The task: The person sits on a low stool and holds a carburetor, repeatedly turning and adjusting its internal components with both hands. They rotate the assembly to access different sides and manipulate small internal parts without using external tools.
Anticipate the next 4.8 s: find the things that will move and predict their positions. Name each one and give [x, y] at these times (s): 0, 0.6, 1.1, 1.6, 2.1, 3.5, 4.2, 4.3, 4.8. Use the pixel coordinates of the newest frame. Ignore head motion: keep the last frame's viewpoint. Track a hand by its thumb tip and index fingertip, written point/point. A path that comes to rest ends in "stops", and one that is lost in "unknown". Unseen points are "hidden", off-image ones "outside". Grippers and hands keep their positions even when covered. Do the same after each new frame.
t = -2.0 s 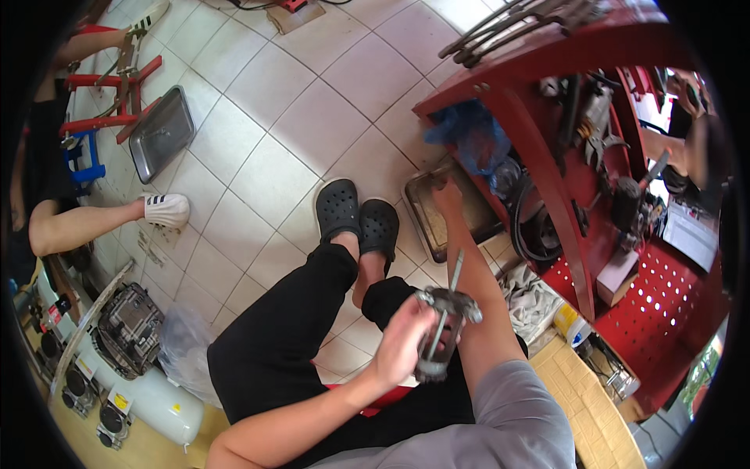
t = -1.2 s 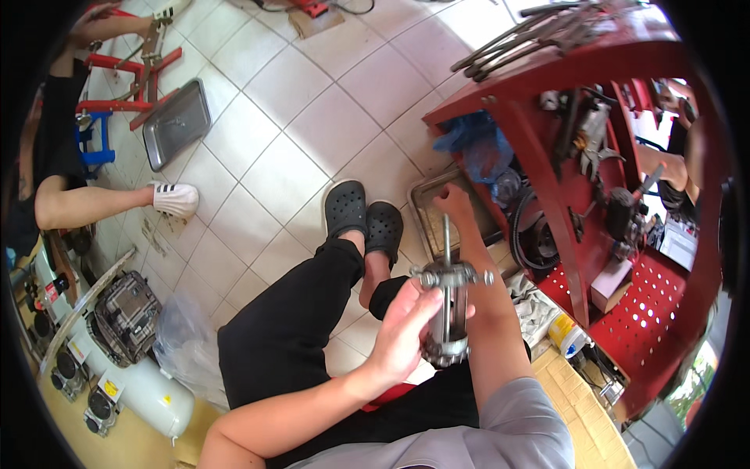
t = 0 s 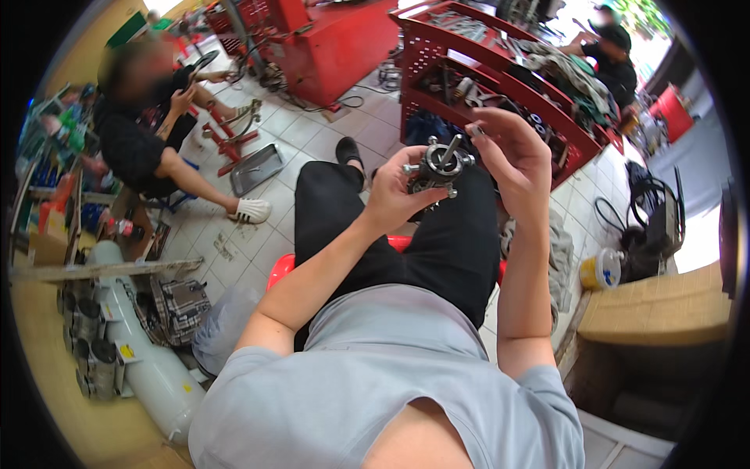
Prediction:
cylindrical metal assembly with bolts and threaded rod: [438, 168] [442, 177] [426, 179] [423, 179] [423, 179] [425, 177] [422, 173] stops
small silver nut: [478, 131] [477, 169] [453, 178] [449, 180] [450, 180] [449, 174] [441, 160] [432, 150] [432, 151]
left hand: [445, 193]/[436, 152] [451, 205]/[438, 153] [436, 205]/[420, 154] [429, 202]/[418, 151] [429, 203]/[419, 152] [429, 200]/[418, 152] [427, 199]/[416, 151] [423, 195]/[412, 147] [423, 194]/[413, 147]
right hand: [476, 137]/[471, 114] [473, 179]/[478, 156] [450, 192]/[450, 165] [446, 193]/[446, 166] [445, 193]/[448, 166] [437, 186]/[451, 163] [509, 152]/[477, 116] [531, 139]/[481, 106] [534, 138]/[492, 105]

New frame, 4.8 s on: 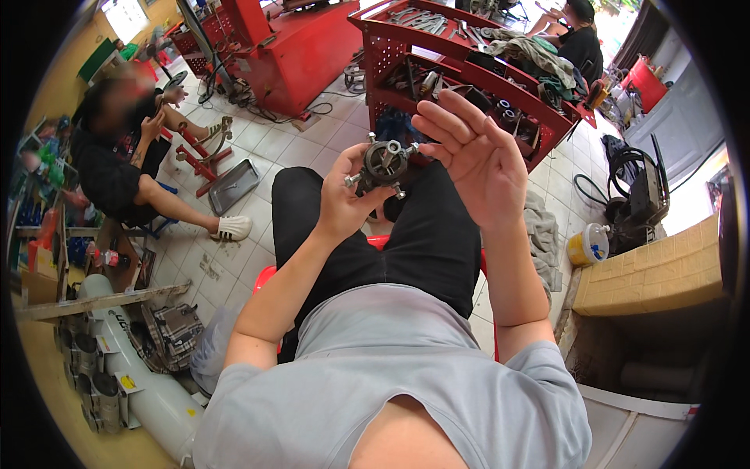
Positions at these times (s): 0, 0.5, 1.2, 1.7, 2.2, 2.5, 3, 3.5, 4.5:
small silver nut: [394, 147] [377, 148] [407, 169] [404, 165] [388, 153] [394, 157] [392, 150] [388, 146] [399, 156]
right hand: [491, 117]/[445, 91] [581, 106]/[573, 98] [401, 181]/[408, 150] [404, 185]/[408, 159] [415, 182]/[415, 149] [419, 175]/[419, 173] [410, 169]/[400, 142] [416, 169]/[416, 185] [397, 177]/[388, 140]

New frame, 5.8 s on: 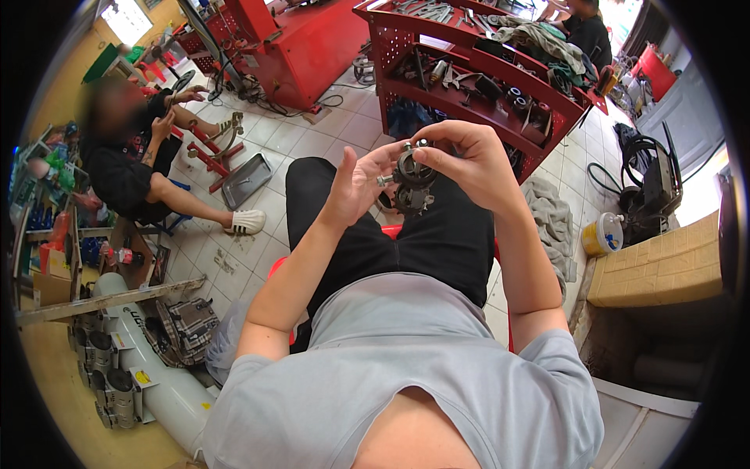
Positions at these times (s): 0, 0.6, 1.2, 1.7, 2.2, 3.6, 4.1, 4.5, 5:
cylindrical metal assembly with bolts and threaded rod: [415, 176] [415, 181] [409, 185] [411, 185] [416, 175] [425, 165] [421, 174] [427, 165] [421, 170]
small silver nut: [422, 144] [421, 148] [416, 151] [418, 150] [428, 139] [440, 130] [431, 137] [439, 130] [431, 136]
left hand: [344, 143]/[408, 142] [377, 157]/[396, 136] [356, 163]/[382, 156] [397, 172]/[407, 147] [388, 161]/[395, 154] [403, 165]/[395, 154] [392, 155]/[397, 162] [407, 173]/[403, 176] [394, 165]/[391, 130]
right hand: [417, 152]/[414, 144] [414, 159]/[418, 145] [409, 162]/[413, 152] [410, 160]/[417, 150] [420, 148]/[424, 139] [425, 137]/[440, 136] [418, 143]/[433, 143] [424, 139]/[441, 139] [419, 142]/[433, 143]

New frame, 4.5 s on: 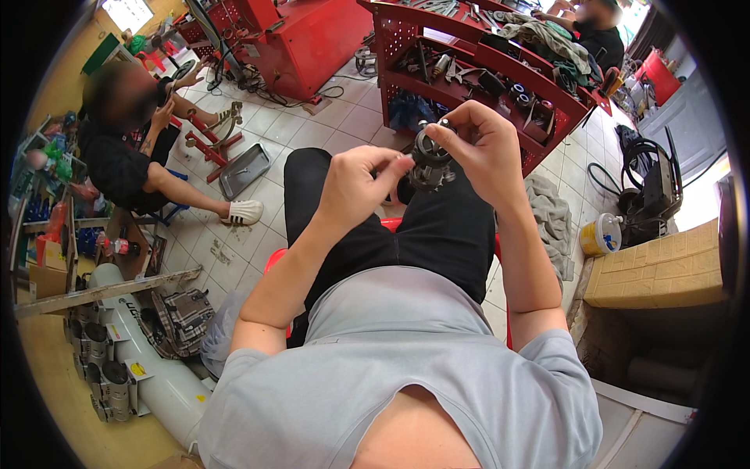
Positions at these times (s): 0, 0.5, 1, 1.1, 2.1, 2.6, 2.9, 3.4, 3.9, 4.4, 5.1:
cylindrical metal assembly with bolts and threaded rod: [431, 158] [425, 162] [423, 176] [423, 176] [427, 168] [427, 170] [427, 169] [428, 168] [419, 174] [425, 165] [427, 169]
small silver nut: [444, 123] [437, 128] [429, 138] [430, 139] [436, 131] [437, 129] [437, 130] [435, 132] [431, 138] [439, 130] [439, 129]
left hand: [411, 165]/[406, 169] [398, 157]/[395, 121] [392, 143]/[397, 153] [391, 142]/[396, 152] [406, 171]/[413, 134] [368, 155]/[360, 190] [382, 151]/[382, 134] [405, 174]/[407, 124] [337, 143]/[370, 159] [359, 143]/[372, 129] [384, 157]/[396, 135]
right hand: [429, 131]/[446, 132] [424, 134]/[438, 136] [420, 149]/[431, 141] [420, 149]/[432, 141] [425, 138]/[435, 137] [424, 136]/[438, 137] [425, 138]/[438, 137] [425, 138]/[434, 136] [419, 146]/[429, 142] [424, 139]/[436, 137] [425, 138]/[438, 136]

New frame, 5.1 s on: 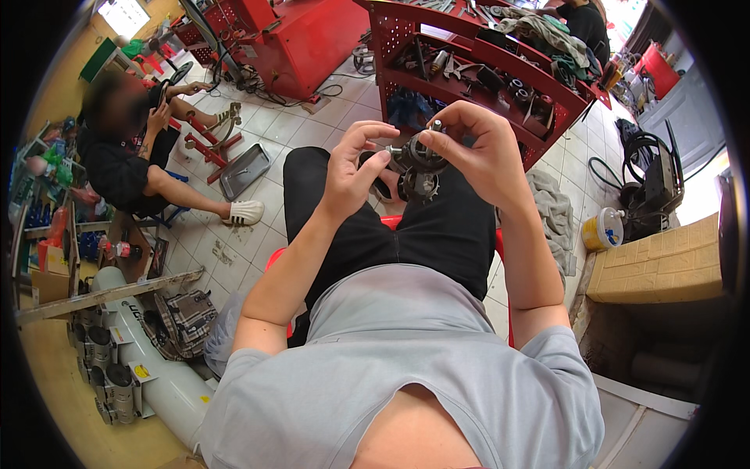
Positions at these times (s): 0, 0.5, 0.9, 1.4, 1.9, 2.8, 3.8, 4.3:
left hand: [381, 154]/[393, 132] [340, 148]/[342, 171] [379, 157]/[389, 131] [343, 156]/[344, 188] [381, 156]/[389, 129] [362, 144]/[365, 144] [381, 160]/[382, 140] [337, 159]/[349, 175]

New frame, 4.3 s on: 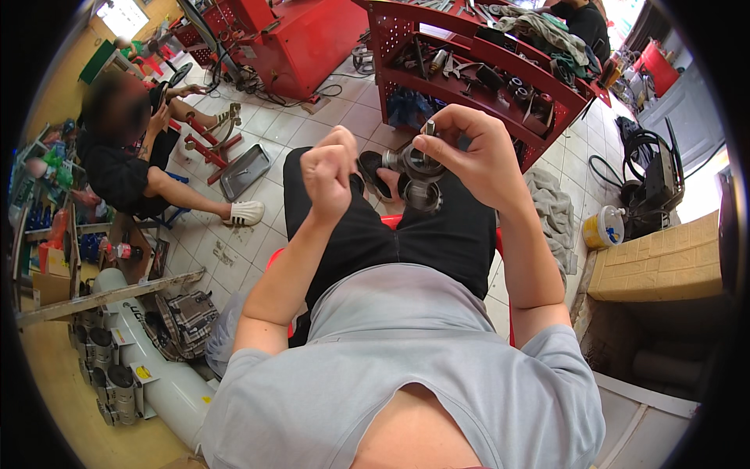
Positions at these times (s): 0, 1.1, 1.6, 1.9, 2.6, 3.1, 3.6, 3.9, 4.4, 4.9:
cylindrical metal assembly with bolts and threaded rod: [422, 172] [422, 162] [433, 161] [430, 162] [412, 174] [399, 158] [396, 160] [395, 161] [395, 165] [397, 168]
small silver nut: [429, 129] [432, 129] [438, 124] [438, 125] [420, 146] [405, 145] [405, 152] [405, 156] [402, 165] [405, 170]
left hand: [337, 159]/[349, 175] [412, 201]/[405, 119] [346, 177]/[336, 185] [395, 177]/[377, 123] [428, 216]/[417, 200] [422, 188]/[406, 143] [423, 188]/[402, 141] [422, 186]/[397, 146] [420, 183]/[397, 149] [411, 182]/[397, 149]
right hand: [416, 141]/[431, 138] [419, 140]/[433, 136] [426, 137]/[440, 135] [425, 136]/[440, 133] [408, 160]/[428, 151] [411, 182]/[416, 147] [418, 164]/[409, 142] [416, 171]/[411, 151] [405, 182]/[403, 156] [414, 187]/[400, 157]

